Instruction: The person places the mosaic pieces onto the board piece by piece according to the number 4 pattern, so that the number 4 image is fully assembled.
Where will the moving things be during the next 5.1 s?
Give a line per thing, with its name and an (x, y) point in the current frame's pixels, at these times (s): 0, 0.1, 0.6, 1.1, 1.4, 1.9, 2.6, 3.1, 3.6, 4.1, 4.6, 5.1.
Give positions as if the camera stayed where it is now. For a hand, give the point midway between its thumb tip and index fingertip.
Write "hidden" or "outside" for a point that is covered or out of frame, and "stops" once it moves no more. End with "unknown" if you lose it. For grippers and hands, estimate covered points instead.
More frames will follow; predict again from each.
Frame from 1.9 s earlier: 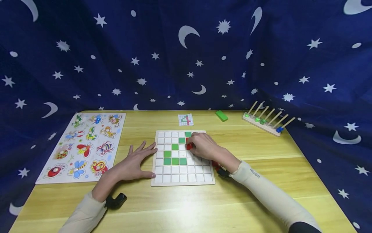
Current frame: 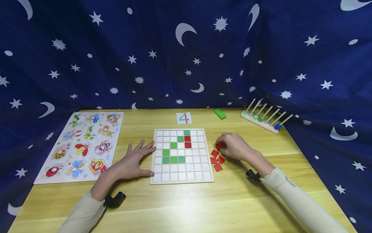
red square mosaic tile: (219, 146) (218, 146) (201, 148) (189, 152) stops
red square mosaic tile: (215, 153) (215, 153) (215, 153) (215, 153) (215, 153) (215, 153) (215, 153) (216, 151) (210, 150) (192, 157) (188, 158) (189, 159)
right hand: (224, 149) (222, 148) (205, 151) (194, 154) (193, 154) (200, 152) (218, 154) (220, 153) (213, 154) (195, 160) (192, 162) (195, 161)

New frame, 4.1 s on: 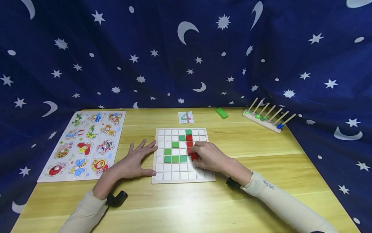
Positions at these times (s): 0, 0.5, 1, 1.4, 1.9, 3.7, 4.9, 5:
red square mosaic tile: hidden hidden hidden hidden (223, 159) (193, 166) stops
right hand: (197, 159) (194, 161) (197, 160) (218, 157) (227, 162) (199, 167) (209, 162) (217, 161)

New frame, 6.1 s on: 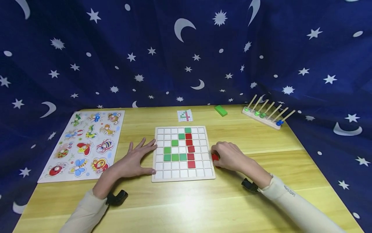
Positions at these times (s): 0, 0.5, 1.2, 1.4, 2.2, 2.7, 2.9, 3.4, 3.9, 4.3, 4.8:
red square mosaic tile: (215, 157) (216, 156) (196, 171) (193, 172) stops
red square mosaic tile: hidden hidden hidden (222, 164) (222, 164) (222, 164) (222, 164) (220, 162) (205, 156) (199, 156) (198, 156)
right hand: (219, 161) (221, 160) (199, 174) (196, 176) (197, 175) (219, 167) (226, 167) (224, 165) (209, 159) (203, 158) (201, 159)

